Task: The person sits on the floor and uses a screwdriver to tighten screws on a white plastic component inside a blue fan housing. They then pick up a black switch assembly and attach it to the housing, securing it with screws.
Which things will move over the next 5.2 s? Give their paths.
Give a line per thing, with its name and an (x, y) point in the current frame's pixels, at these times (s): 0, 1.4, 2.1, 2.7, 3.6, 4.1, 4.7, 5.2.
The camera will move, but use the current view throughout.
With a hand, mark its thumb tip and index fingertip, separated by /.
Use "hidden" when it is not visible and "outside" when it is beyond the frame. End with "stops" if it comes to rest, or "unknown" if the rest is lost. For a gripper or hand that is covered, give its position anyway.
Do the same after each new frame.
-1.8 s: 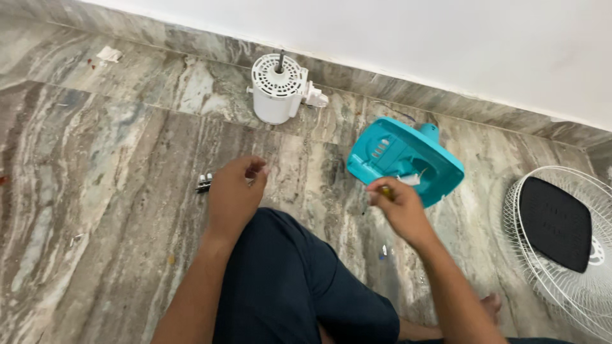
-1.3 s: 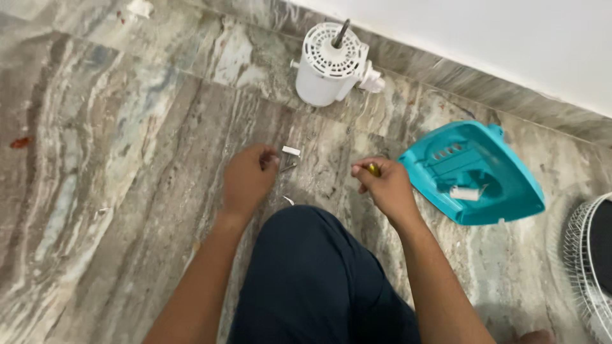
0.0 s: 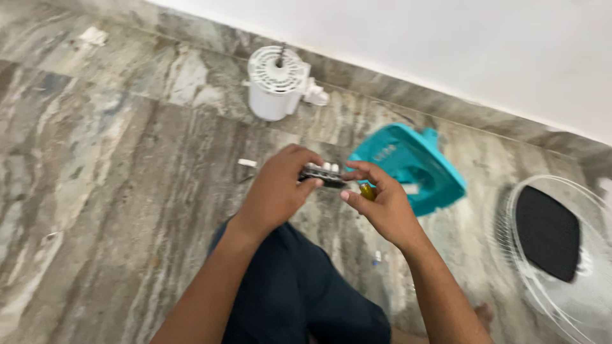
teal plastic fan base housing: (411, 167) (417, 180) (479, 189) (503, 194) (513, 195) (513, 192) (496, 186) (444, 192)
yellow screwdriver: (367, 191) (451, 226) (464, 244) (474, 220) (490, 219) (511, 220) (483, 223) (431, 225)
black switch assembly with white buttons: (323, 176) (427, 211) (464, 195) (458, 196) (463, 193) (461, 195) (457, 192) (413, 196)
left hand: (320, 184)/(320, 164) (365, 186)/(346, 150) (407, 196)/(403, 166) (431, 217)/(408, 167) (446, 219)/(420, 165) (448, 216)/(443, 164) (442, 219)/(433, 183) (385, 207)/(386, 185)
right hand: (345, 195)/(347, 167) (428, 223)/(430, 211) (469, 204)/(459, 204) (460, 208)/(459, 214) (466, 207)/(470, 202) (487, 209)/(481, 203) (462, 226)/(467, 205) (421, 230)/(419, 207)

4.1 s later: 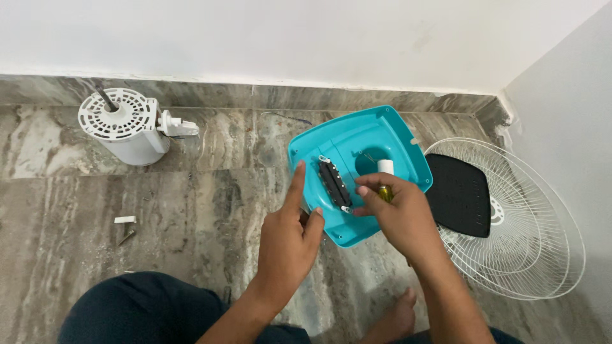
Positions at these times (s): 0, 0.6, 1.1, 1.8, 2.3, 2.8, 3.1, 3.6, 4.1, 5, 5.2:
teal plastic fan base housing: (360, 172) (351, 168) (332, 182) (337, 196) (346, 208) (346, 208) (346, 208) (346, 208) (346, 208) (338, 202) (339, 203)
yellow screwdriver: (384, 194) (361, 206) (334, 218) (329, 219) (256, 219) (196, 192) (212, 185) (212, 178) (208, 183) (372, 219) (369, 211)
black switch assembly with white buttons: (335, 184) (325, 185) (303, 196) (301, 207) (301, 207) (301, 207) (301, 207) (301, 207) (301, 207) (300, 201) (304, 204)
left hand: (318, 213)/(297, 163) (317, 218)/(303, 183) (286, 214)/(281, 192) (276, 220)/(283, 205) (159, 202)/(158, 191) (137, 209)/(137, 199) (173, 193)/(174, 184) (189, 183)/(193, 182) (190, 187)/(192, 186) (305, 209)/(300, 176) (304, 203)/(315, 173)
right hand: (359, 191)/(357, 185) (342, 216)/(344, 193) (326, 226)/(319, 203) (316, 224)/(317, 212) (239, 226)/(242, 219) (183, 197)/(186, 192) (198, 185)/(203, 179) (200, 181)/(205, 178) (202, 186)/(205, 182) (347, 215)/(348, 210) (345, 209)/(346, 206)

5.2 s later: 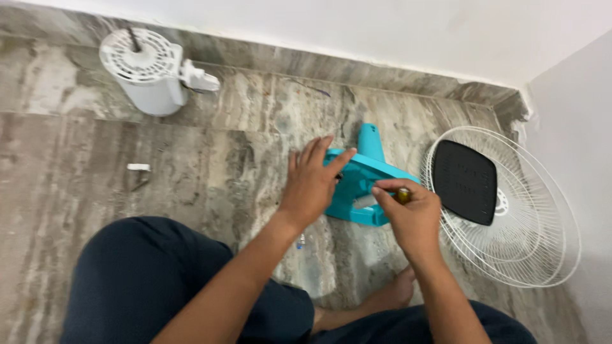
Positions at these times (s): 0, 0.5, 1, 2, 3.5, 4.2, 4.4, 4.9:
teal plastic fan base housing: (368, 183) (374, 182) (375, 173) (366, 147) (357, 148) (357, 149) (362, 147) (373, 142)
yellow screwdriver: (403, 195) (387, 189) (392, 192) (426, 187) (415, 187) (412, 190) (417, 188) (427, 188)
black switch assembly with white buttons: (336, 180) (343, 188) (348, 188) (350, 178) (349, 185) (349, 181) (349, 178) (353, 163)
left hand: (334, 179)/(352, 149) (341, 183)/(346, 149) (346, 176)/(343, 148) (343, 193)/(348, 155) (332, 186)/(353, 175) (335, 182)/(353, 169) (335, 188)/(354, 149) (339, 162)/(313, 147)
right hand: (377, 190)/(379, 187) (365, 187)/(366, 183) (370, 185)/(371, 182) (412, 171)/(414, 165) (400, 174)/(401, 168) (398, 175)/(399, 169) (402, 174)/(403, 168) (412, 173)/(414, 168)

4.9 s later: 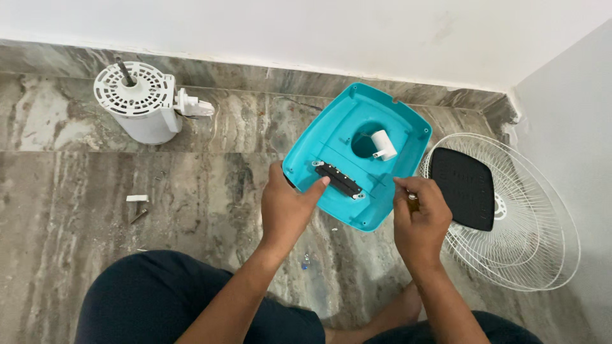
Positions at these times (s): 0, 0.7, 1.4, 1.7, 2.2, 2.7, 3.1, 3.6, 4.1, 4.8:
teal plastic fan base housing: (357, 157) (356, 161) (359, 169) (366, 175) (373, 172) (373, 171) (371, 166) (368, 163) stops
yellow screwdriver: (412, 201) (403, 205) (410, 206) (413, 199) (353, 189) (351, 192) (347, 201) (353, 202) (364, 191) (379, 187)
black switch assembly with white buttons: (338, 180) (332, 187) (339, 198) (345, 204) (350, 215) (348, 219) (346, 213) (344, 204) (342, 194) (356, 189)
left hand: (324, 180)/(297, 166) (323, 185)/(286, 146) (329, 190)/(290, 160) (338, 197)/(301, 179) (339, 208)/(306, 187) (337, 211)/(305, 184) (325, 210)/(299, 174) (315, 196)/(289, 151) (311, 191)/(315, 144) (329, 185)/(334, 160)
right hand: (396, 187)/(398, 182) (387, 199)/(385, 191) (393, 201)/(392, 192) (387, 195)/(388, 185) (334, 198)/(335, 198) (330, 203)/(332, 198) (332, 201)/(334, 197) (331, 201)/(332, 188) (339, 193)/(338, 184) (349, 197)/(352, 187)

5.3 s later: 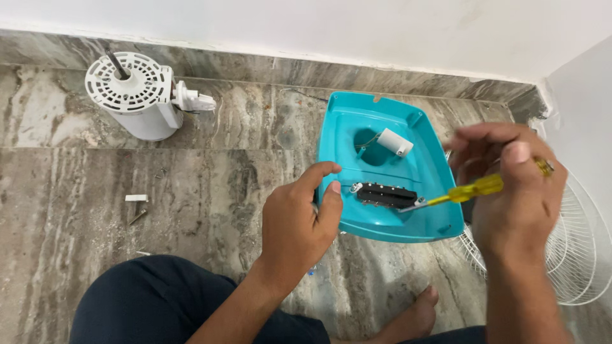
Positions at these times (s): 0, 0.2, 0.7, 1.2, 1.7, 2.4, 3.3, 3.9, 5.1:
teal plastic fan base housing: (387, 168) (384, 171) (381, 174) stops
yellow screwdriver: (471, 190) (447, 161) (450, 154) (434, 165) (413, 172) (407, 170) (397, 175) (398, 176) (401, 171)
left hand: (333, 188)/(337, 174) (357, 199)/(334, 180) (370, 260)/(348, 193) (372, 256)/(349, 195) (374, 253)/(350, 196) (376, 257)/(351, 201) stops
right hand: (512, 139)/(462, 148) (468, 141)/(442, 150) (428, 156)/(462, 126) (407, 168)/(481, 113) (391, 177)/(437, 127) (380, 178)/(428, 132) (400, 182)/(420, 140) (385, 184)/(415, 143) (394, 180)/(427, 136)

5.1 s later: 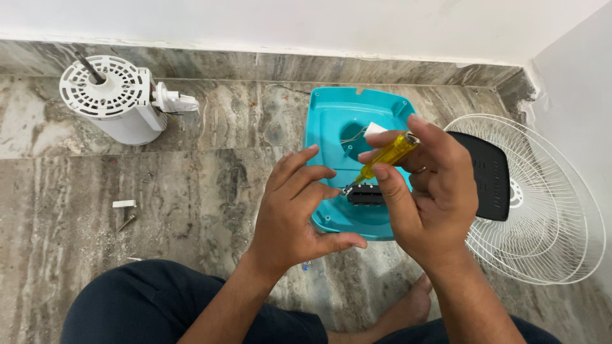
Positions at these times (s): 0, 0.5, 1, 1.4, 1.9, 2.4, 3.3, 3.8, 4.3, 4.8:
yellow screwdriver: (382, 160) (383, 165) (380, 163) (379, 160) (378, 162) (377, 160) (378, 161) (376, 164) (377, 164) (373, 168)
right hand: (376, 169)/(407, 122) (380, 171)/(401, 130) (392, 173)/(396, 134) (385, 173)/(394, 123) (389, 171)/(397, 132) (385, 166)/(402, 127) (393, 168)/(405, 128) (382, 174)/(398, 133) (383, 172)/(391, 128) (380, 175)/(385, 137)

